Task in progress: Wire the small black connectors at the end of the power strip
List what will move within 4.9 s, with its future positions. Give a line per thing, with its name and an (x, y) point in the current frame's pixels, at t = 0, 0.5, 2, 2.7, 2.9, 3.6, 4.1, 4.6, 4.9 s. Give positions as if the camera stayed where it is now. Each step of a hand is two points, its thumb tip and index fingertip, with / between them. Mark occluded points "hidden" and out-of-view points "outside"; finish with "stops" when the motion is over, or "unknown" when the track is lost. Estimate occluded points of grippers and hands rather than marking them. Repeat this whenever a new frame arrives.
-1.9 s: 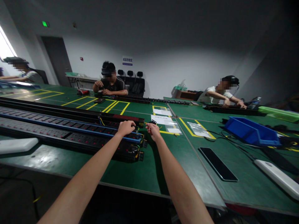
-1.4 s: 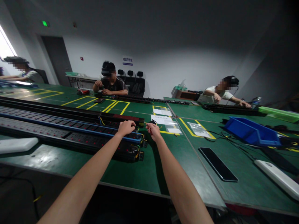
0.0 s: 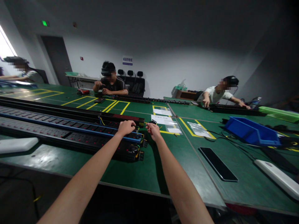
short yellow wire: (146, 126) (145, 126) (146, 126) (146, 126) (146, 126) (145, 126) (159, 122) (171, 134) (168, 128)
right hand: (147, 123)/(146, 125) (147, 124)/(146, 125) (147, 123)/(146, 125) (147, 124)/(146, 125) (147, 124)/(147, 125) (147, 124)/(146, 125) (162, 119)/(160, 119) (175, 134)/(173, 132) (170, 131)/(167, 128)

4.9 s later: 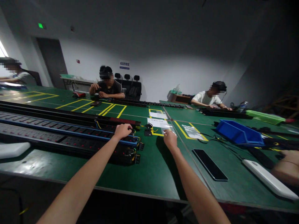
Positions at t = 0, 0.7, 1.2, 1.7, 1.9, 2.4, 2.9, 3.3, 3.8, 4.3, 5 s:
short yellow wire: (164, 131) (143, 134) (140, 151) (135, 177) (135, 177) (128, 169) stops
left hand: (130, 130)/(132, 129) (143, 135)/(143, 133) (139, 151)/(138, 153) (134, 173)/(131, 176) (136, 172)/(130, 178) (128, 161)/(122, 173) (127, 159)/(120, 171) stops
right hand: (166, 134)/(163, 131) (143, 135)/(144, 131) (149, 131)/(147, 132) (153, 130)/(151, 133) (152, 131)/(150, 133) (149, 135)/(149, 136) (149, 140)/(148, 139) stops

